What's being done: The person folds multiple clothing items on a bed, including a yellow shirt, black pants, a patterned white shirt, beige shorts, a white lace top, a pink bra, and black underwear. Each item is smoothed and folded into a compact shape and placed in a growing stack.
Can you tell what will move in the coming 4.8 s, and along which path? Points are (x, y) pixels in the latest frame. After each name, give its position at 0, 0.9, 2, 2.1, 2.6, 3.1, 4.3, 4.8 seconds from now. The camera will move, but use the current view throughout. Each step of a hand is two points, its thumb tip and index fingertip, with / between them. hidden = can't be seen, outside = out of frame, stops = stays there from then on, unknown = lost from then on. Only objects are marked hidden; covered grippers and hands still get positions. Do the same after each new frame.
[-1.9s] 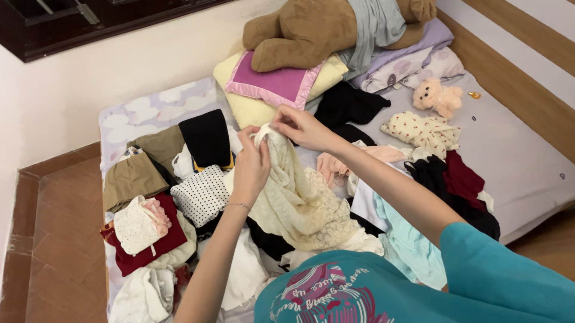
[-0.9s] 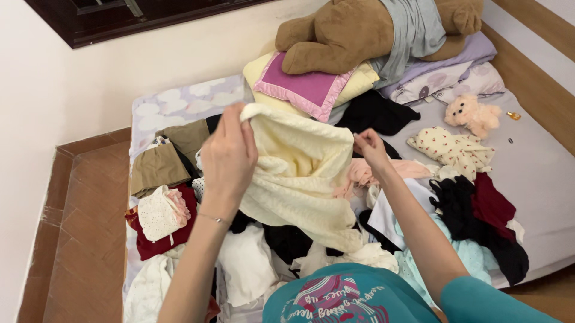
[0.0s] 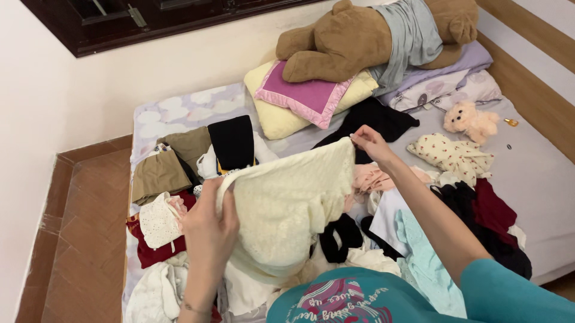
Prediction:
cream lace top: (286, 202) (273, 186) (285, 193) (274, 152) (281, 194) (273, 197) (280, 145) (277, 170)
left hand: (230, 195)/(226, 186) (249, 113)/(250, 116) (175, 156)/(181, 132) (174, 132)/(181, 114) (220, 164)/(232, 157) (250, 155)/(247, 141) (238, 120)/(230, 126) (238, 118)/(234, 116)
right hand: (353, 135)/(356, 139) (302, 148)/(298, 128) (366, 116)/(354, 107) (365, 72)/(349, 74) (326, 138)/(315, 131) (300, 154)/(289, 149) (308, 107)/(306, 101) (311, 114)/(306, 100)

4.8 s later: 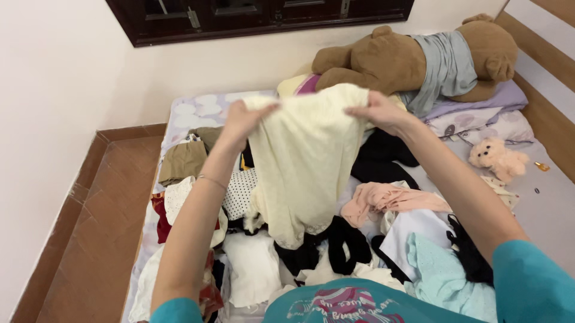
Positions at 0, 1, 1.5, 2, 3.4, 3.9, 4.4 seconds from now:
cream lace top: (304, 157) (311, 132) (303, 161) (303, 147) (315, 181) (291, 150) (312, 163)
left hand: (276, 100)/(271, 101) (235, 89)/(244, 79) (310, 99)/(312, 93) (302, 105)/(297, 86) (288, 146)/(300, 143) (273, 109)/(286, 110) (293, 138)/(290, 132)
right hand: (344, 107)/(340, 95) (381, 52)/(373, 52) (315, 109)/(304, 103) (323, 72)/(310, 73) (332, 90)/(301, 108) (304, 148)/(300, 124) (309, 127)/(303, 120)

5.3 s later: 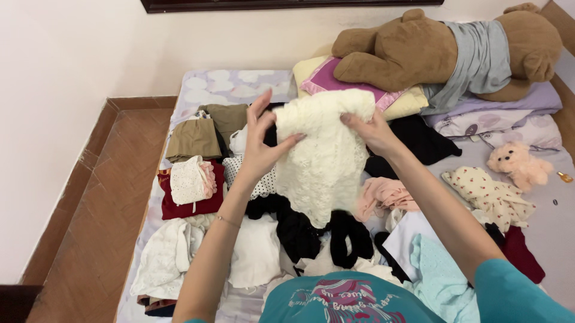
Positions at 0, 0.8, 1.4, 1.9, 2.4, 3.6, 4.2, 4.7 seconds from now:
cream lace top: (322, 153) (318, 154) (276, 126) (292, 139) (283, 161) (256, 163) (255, 161) (253, 166)
left hand: (301, 140)/(289, 116) (306, 158)/(309, 150) (281, 134)/(277, 128) (291, 154)/(289, 147) (283, 175)/(281, 171) (248, 154)/(238, 139) (254, 153)/(241, 136) (272, 144)/(262, 127)
right hand: (341, 115)/(338, 103) (318, 140)/(317, 95) (342, 141)/(323, 156) (330, 133)/(312, 130) (305, 164)/(299, 169) (262, 152)/(263, 160) (262, 142)/(263, 148) (308, 158)/(308, 162)

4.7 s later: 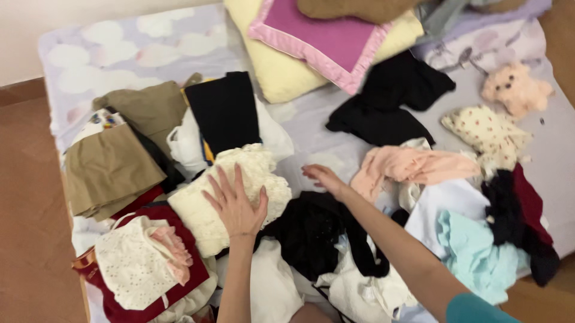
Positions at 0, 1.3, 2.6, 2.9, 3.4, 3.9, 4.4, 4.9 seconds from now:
pink camisole top: (413, 166) (410, 164) (377, 247) (362, 311) (309, 216) (340, 185) (345, 188) (366, 230)
left hand: (264, 188)/(236, 164) (473, 149)/(461, 145) unknown
right hand: (309, 167)/(304, 168) outside (483, 264)/(437, 258) (463, 290)/(405, 279) (326, 255)/(319, 235) (424, 168)/(425, 161) (472, 179)/(446, 175) (528, 268)/(503, 280)

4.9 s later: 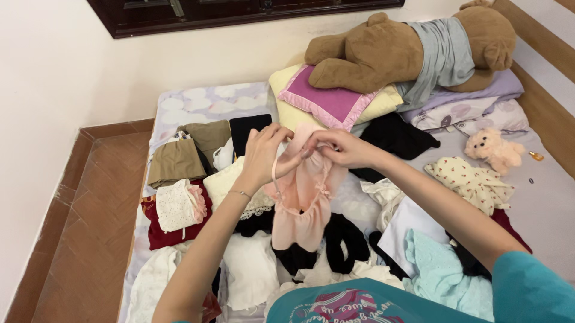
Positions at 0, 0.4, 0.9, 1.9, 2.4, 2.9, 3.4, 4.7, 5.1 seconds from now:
pink camisole top: (304, 193) (310, 172) (305, 181) (319, 160) (320, 166) (306, 187) (295, 188) (302, 160) (304, 144)
left hand: (303, 155)/(290, 142) (280, 137)/(273, 139) (277, 127)/(275, 130) (199, 108)/(216, 125) (224, 120)/(227, 112) (307, 99)/(299, 97) (298, 105)/(299, 85) (292, 149)/(290, 139) (286, 138)/(273, 123)
right hand: (324, 151)/(308, 152) (342, 129)/(337, 124) (313, 153)/(312, 146) (404, 101)/(413, 98) (399, 73)/(400, 61) (319, 113)/(309, 96) (304, 110)/(307, 116) (321, 153)/(315, 144) (328, 133)/(322, 114)

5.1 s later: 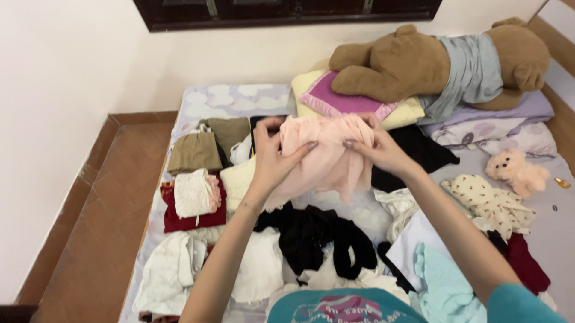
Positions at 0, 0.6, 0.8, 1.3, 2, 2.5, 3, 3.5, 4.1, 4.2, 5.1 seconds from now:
pink camisole top: (323, 154) (299, 145) (279, 153) (204, 193) (201, 192) (197, 194) (204, 187) stops
black strappy garment: (497, 244) (497, 244) (497, 244) (497, 244) (497, 244) (497, 244) (497, 244) (497, 244) (497, 247) (489, 232) (342, 192)
left hand: (308, 147)/(296, 131) (281, 145)/(274, 121) (258, 154)/(251, 134) (179, 182)/(173, 170) (187, 175)/(176, 164) (217, 173)/(206, 158) (297, 173)/(295, 158) (323, 192)/(324, 188) (335, 201)/(335, 199) (344, 201)/(343, 201) (334, 153)/(339, 160)
right hand: (349, 146)/(345, 126) (313, 138)/(306, 122) (287, 148)/(282, 139) (207, 180)/(206, 173) (209, 175)/(212, 167) (225, 180)/(222, 174) (351, 191)/(347, 187) (439, 261)/(466, 241) (459, 218)/(461, 218) (436, 204)/(438, 203) (378, 172)/(376, 161)

